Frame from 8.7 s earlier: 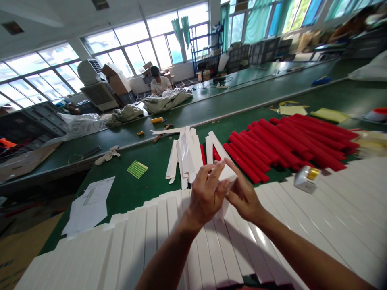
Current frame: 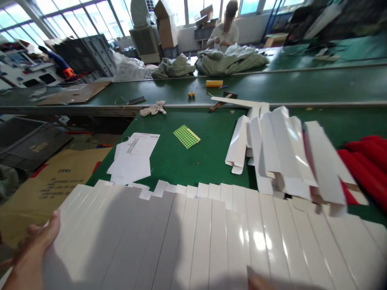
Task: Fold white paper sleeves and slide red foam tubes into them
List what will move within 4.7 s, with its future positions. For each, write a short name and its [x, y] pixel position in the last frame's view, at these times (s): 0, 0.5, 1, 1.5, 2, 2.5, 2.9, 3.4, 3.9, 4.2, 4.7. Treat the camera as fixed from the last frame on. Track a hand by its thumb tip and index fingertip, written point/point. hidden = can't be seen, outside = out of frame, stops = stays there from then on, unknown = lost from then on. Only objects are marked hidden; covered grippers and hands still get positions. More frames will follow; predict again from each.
white paper sleeve box: [238, 143] [238, 143] [242, 135] outside outside outside outside outside outside outside hidden

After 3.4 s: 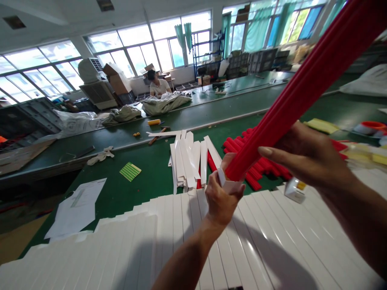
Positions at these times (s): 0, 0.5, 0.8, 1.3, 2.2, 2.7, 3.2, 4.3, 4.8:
white paper sleeve box: [229, 184] [225, 182] [221, 179] [224, 180] [218, 187] stops
red foam tube: [299, 89] [241, 149] [220, 172] hidden hidden hidden hidden hidden hidden
left hand: [246, 183]/[219, 170] [241, 182]/[218, 167] [238, 181]/[207, 164] [221, 176]/[224, 168] [220, 176]/[224, 161] [221, 179]/[221, 164] [218, 176]/[215, 162] [217, 182]/[225, 166] [222, 185]/[233, 169]
right hand: [260, 152]/[260, 135] [232, 175]/[232, 146] [239, 165]/[222, 163] [227, 166]/[224, 159] [213, 183]/[217, 159] [212, 184]/[220, 163] [211, 183]/[219, 166] [212, 187]/[224, 163] [286, 183]/[297, 185]

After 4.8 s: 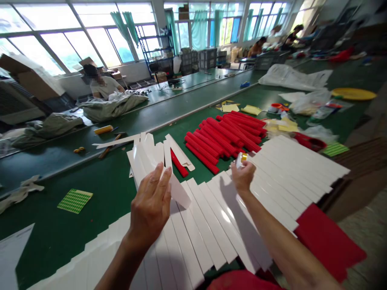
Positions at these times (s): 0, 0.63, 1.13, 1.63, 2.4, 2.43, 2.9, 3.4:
white paper sleeve box: [173, 188] [176, 188] [171, 191] [172, 193] [167, 189] [167, 190] [168, 190] [158, 247]
left hand: [170, 187]/[174, 168] [172, 186]/[175, 169] [170, 186]/[173, 169] [173, 182]/[177, 168] [173, 183]/[158, 163] [173, 184]/[157, 164] [174, 192]/[173, 170] [160, 196]/[138, 188]
right hand: [231, 163]/[239, 161] [246, 157]/[245, 160] [242, 169]/[242, 172] [224, 167]/[231, 173] [163, 178]/[175, 175] [163, 179]/[176, 176] [169, 180]/[181, 182] [157, 239]/[169, 238]

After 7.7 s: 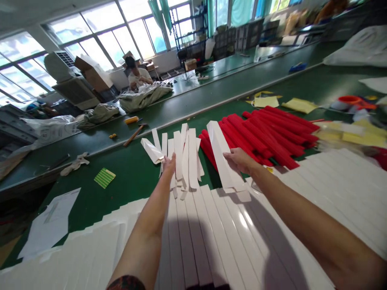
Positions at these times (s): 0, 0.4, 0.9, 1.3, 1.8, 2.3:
white paper sleeve box: [224, 156] [238, 188] [249, 194] [208, 171] [217, 178] [218, 172]
right hand: [221, 153]/[223, 157] [236, 185]/[242, 190] [241, 170]/[245, 176] [290, 198]/[294, 205] [277, 178]/[278, 186] [254, 180]/[270, 178]

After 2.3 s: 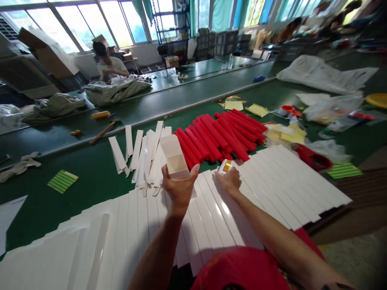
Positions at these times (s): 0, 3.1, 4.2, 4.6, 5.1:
white paper sleeve box: [178, 165] [199, 163] [192, 165] stops
white tape dispenser with yellow roll: [226, 168] [264, 171] stops
left hand: [198, 164]/[177, 165] [221, 166]/[190, 151] [186, 159]/[188, 147] [193, 165]/[187, 145] [192, 159]/[194, 144]
right hand: [217, 173]/[230, 170] [189, 158]/[196, 135] [194, 150]/[189, 149] [190, 174]/[190, 152] [186, 169]/[188, 155]

